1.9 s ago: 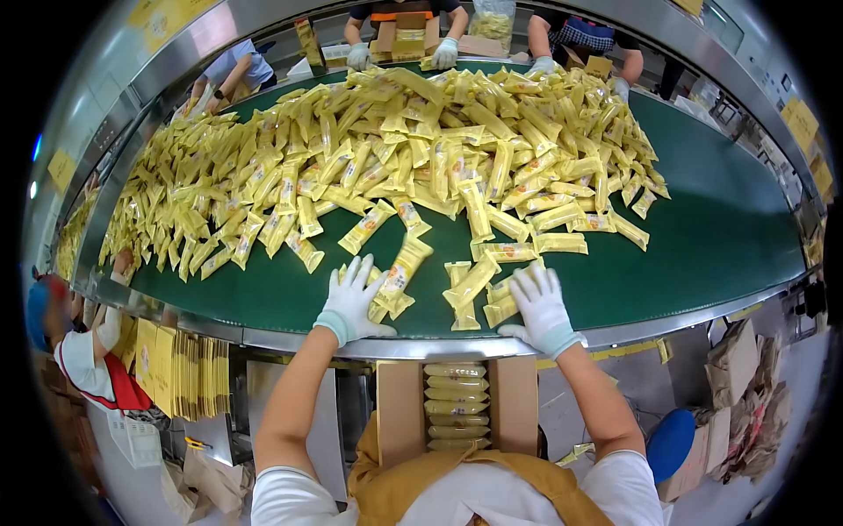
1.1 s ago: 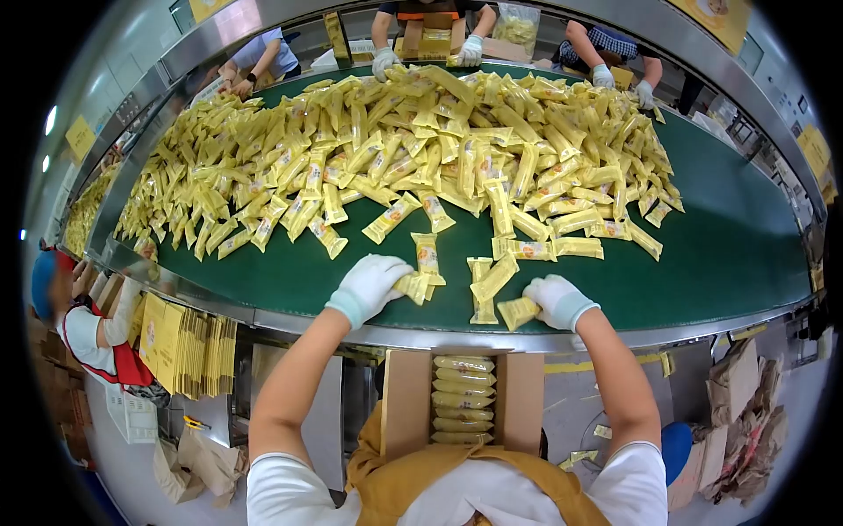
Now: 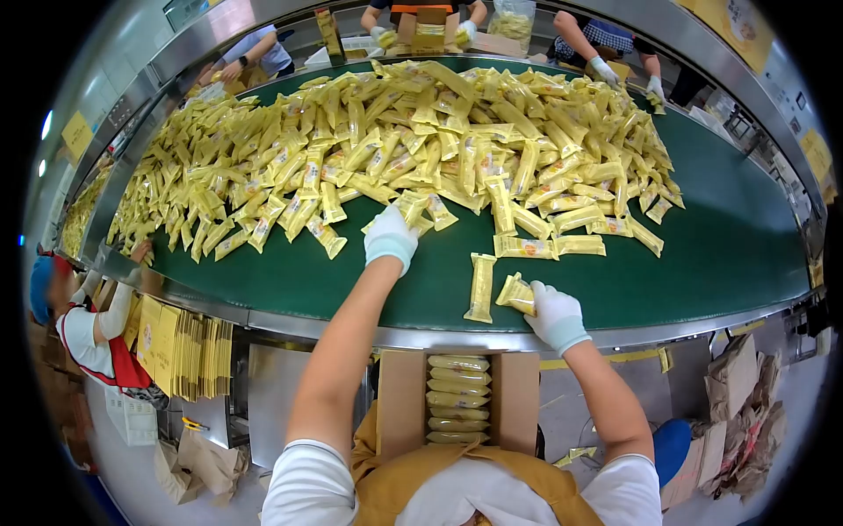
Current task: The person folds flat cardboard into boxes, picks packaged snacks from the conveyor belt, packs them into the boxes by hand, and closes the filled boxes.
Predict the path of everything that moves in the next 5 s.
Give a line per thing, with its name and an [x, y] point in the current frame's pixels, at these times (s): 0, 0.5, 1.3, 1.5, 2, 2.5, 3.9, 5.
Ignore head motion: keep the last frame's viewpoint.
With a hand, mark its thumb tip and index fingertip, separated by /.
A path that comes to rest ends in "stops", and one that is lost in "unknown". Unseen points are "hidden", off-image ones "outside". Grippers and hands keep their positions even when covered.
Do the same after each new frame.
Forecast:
bunch of yellow snack packets: [406, 217] [409, 248] [392, 209] [407, 220] [410, 241] [326, 302] [433, 374] hidden
bunch of yellow snack packets: [520, 296] [535, 296] [517, 273] [519, 284] [530, 293] [459, 395] [426, 430] hidden
left hand: [413, 233]/[393, 219] [418, 266]/[407, 227] [413, 223]/[387, 204] [425, 241]/[395, 210] [420, 272]/[394, 214] [286, 277]/[332, 264] [427, 403]/[449, 355] [352, 296]/[361, 278]
right hand: [529, 313]/[537, 297] [528, 318]/[546, 278] [514, 302]/[528, 264] [519, 315]/[530, 275] [524, 317]/[551, 262] [476, 429]/[460, 362] [432, 437]/[425, 421] [517, 281]/[517, 246]

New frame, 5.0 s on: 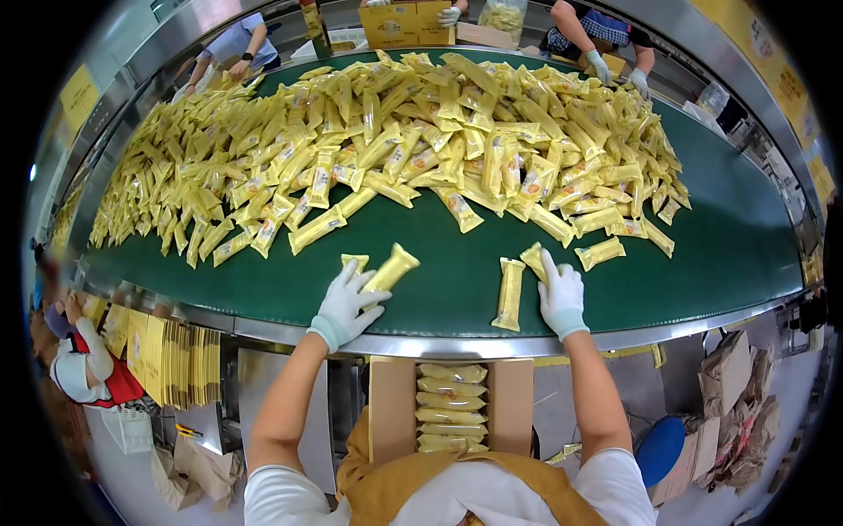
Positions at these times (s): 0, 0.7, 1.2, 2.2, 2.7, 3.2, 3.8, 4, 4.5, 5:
yellow cardboard box: [450, 409] [450, 409] [450, 409] [450, 409] [431, 413] [439, 374] [348, 6] hidden hidden hidden
small bunch of yellow snack packets: [379, 272] [390, 268] [409, 291] [435, 404] hidden hidden hidden hidden hidden hidden
small bunch of yellow snack packets: [537, 263] [510, 273] [503, 291] [442, 453] hidden hidden hidden hidden hidden hidden
left hand: [374, 305]/[384, 286] [399, 285]/[378, 268] [409, 314]/[403, 269] [439, 437]/[456, 410] [452, 470]/[460, 421] [403, 434]/[392, 393] [259, 101]/[268, 53] outside [383, 29]/outside [369, 374]/[342, 358]
right hand: [543, 285]/[545, 250] [518, 291]/[527, 274] [510, 315]/[519, 274] [455, 466]/[446, 460] [448, 369]/[468, 355] [519, 370]/[522, 361] [628, 150]/[615, 86] unknown

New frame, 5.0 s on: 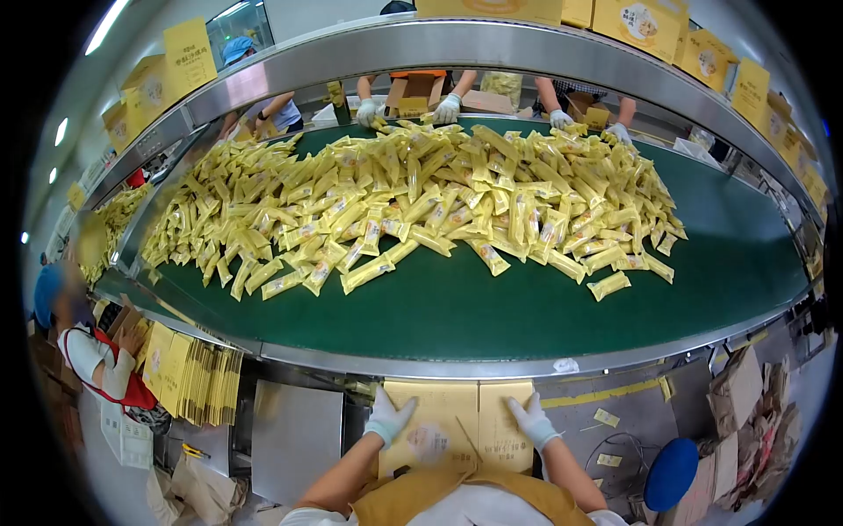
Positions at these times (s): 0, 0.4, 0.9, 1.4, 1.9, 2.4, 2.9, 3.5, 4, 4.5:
yellow cardboard box: [457, 427] [461, 440] [486, 440] [454, 436] [466, 432] [460, 392] [459, 413] [437, 425] [428, 431] [428, 431]
left hand: [413, 399]/[386, 388] [350, 403]/[378, 396] [423, 499]/[454, 496] [444, 462]/[420, 455] [457, 463]/[467, 420] [413, 436]/[384, 352] [413, 419]/[427, 416] [375, 412]/[382, 412] [356, 284]/[344, 261] [406, 255]/[396, 234]
right hand: [508, 404]/[535, 387] [566, 405]/[570, 391] [579, 404]/[584, 391] [480, 446]/[496, 435] [484, 442]/[521, 388] [545, 401]/[540, 386] [492, 437]/[524, 391] [488, 424]/[508, 395] [539, 249]/[546, 239] [499, 239]/[509, 231]

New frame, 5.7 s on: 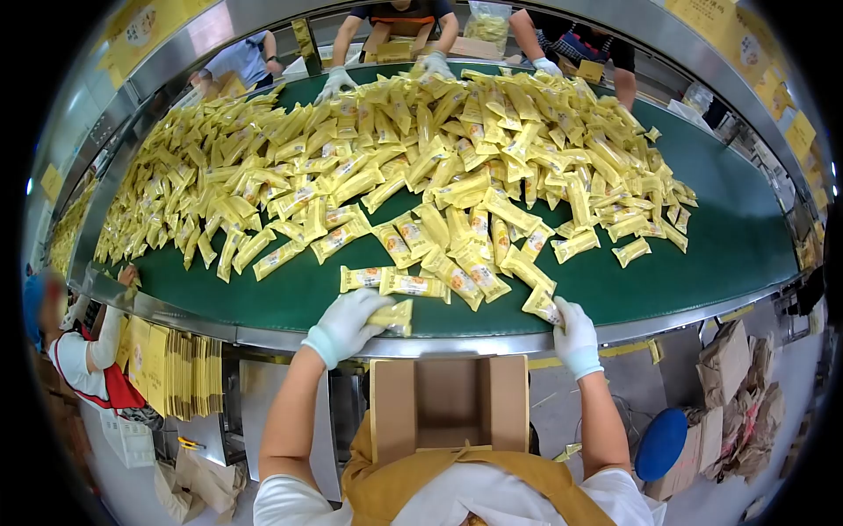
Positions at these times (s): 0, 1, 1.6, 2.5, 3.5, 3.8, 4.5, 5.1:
bunch of yellow snack packets: [387, 317] [386, 277] [378, 279] [371, 306] [406, 226] [417, 258] [355, 297] [386, 395]
bunch of yellow snack packets: [545, 308] [479, 271] [480, 266] [490, 295] [469, 304] [470, 304] [485, 309] [398, 432]
left hand: [381, 331]/[390, 304] [374, 284]/[385, 265] [368, 286]/[374, 271] [370, 333]/[371, 278] [425, 215]/[392, 225] [440, 264]/[406, 233] [373, 325]/[337, 263] [388, 451]/[396, 341]
right hand: [561, 322]/[558, 295] [482, 288]/[490, 266] [479, 289]/[492, 264] [490, 322]/[512, 282] [466, 334]/[482, 293] [465, 333]/[482, 296] [466, 328]/[494, 269] [410, 438]/[388, 406]

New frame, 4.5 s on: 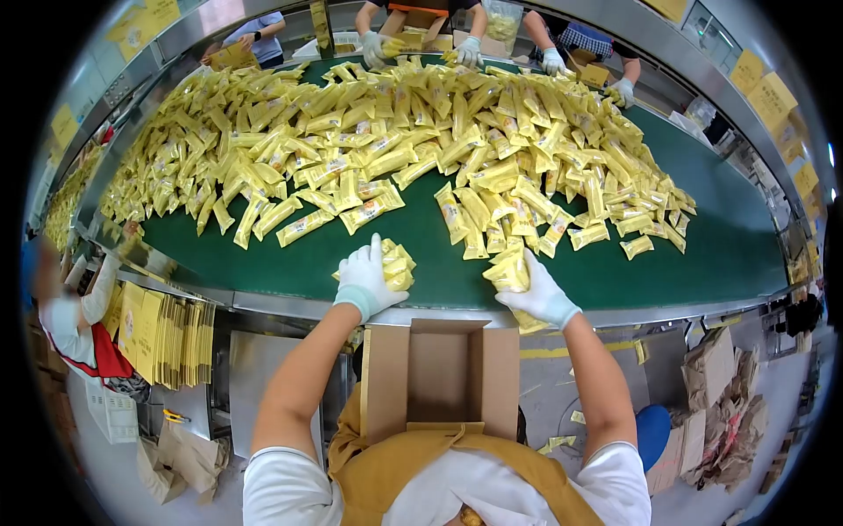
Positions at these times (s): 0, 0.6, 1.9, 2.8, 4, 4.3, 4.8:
bunch of yellow snack packets: [389, 267] [439, 354] [429, 352] [406, 341] stops
bunch of yellow snack packets: [516, 283] [425, 404] [416, 406] [405, 390] stops
bunch of yellow snack packets: hidden hidden hidden [362, 200] [375, 228] [400, 233] [368, 227]
bunch of yellow snack packets: hidden hidden hidden hidden [499, 259] [518, 257] [485, 242]
left hand: [405, 296]/[374, 233] [442, 409]/[446, 303] [443, 373]/[444, 338] [384, 225]/[365, 189] [371, 244]/[367, 224] [413, 245]/[388, 231] [355, 244]/[358, 221]
right hand: [500, 298]/[524, 247] [436, 409]/[413, 377] [423, 418]/[416, 398] [508, 214]/[530, 202] [498, 277]/[506, 256] [520, 273]/[531, 253] [475, 260]/[494, 250]

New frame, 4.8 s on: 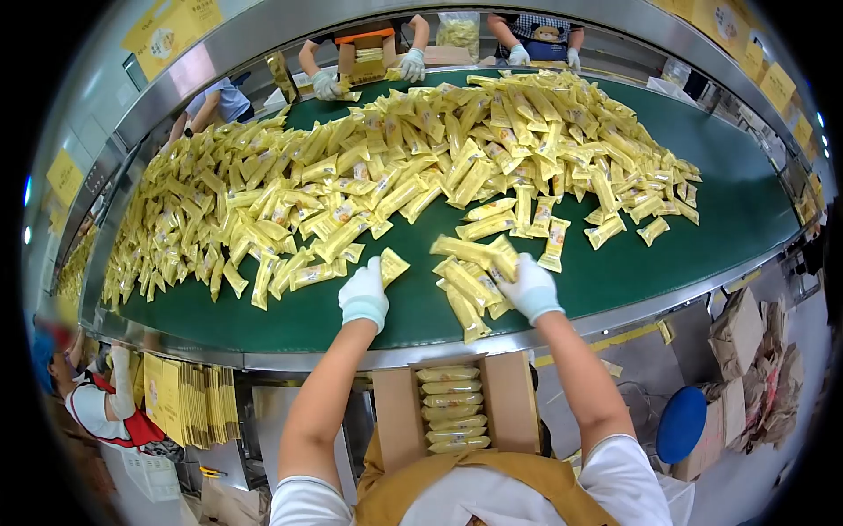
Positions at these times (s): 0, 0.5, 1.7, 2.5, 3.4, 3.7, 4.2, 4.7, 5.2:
bunch of yellow snack packets: [386, 270] [372, 293] [335, 292] [314, 360] [428, 388] [426, 390] stops
bunch of yellow snack packets: [506, 262] [531, 283] [542, 279] [455, 391] [429, 445] [432, 437] stops
small bunch of yellow snack packets: hidden [469, 292] [469, 292] [469, 292] [469, 292] [469, 292] [473, 288] [457, 292] [444, 304]
left hand: [376, 289]/[375, 266] [386, 320]/[372, 277] [342, 324]/[323, 273] [288, 377]/[317, 324] [430, 412]/[442, 366] [420, 413]/[434, 384] [375, 320]/[383, 311] [329, 330]/[324, 317] [326, 328]/[324, 320]
right hand: [499, 282]/[517, 269] [532, 304]/[544, 270] [536, 310]/[548, 266] [471, 419]/[437, 360] [432, 472]/[425, 432] [428, 339]/[443, 338] [485, 293]/[494, 274] [455, 304]/[466, 284] [451, 330]/[455, 270]

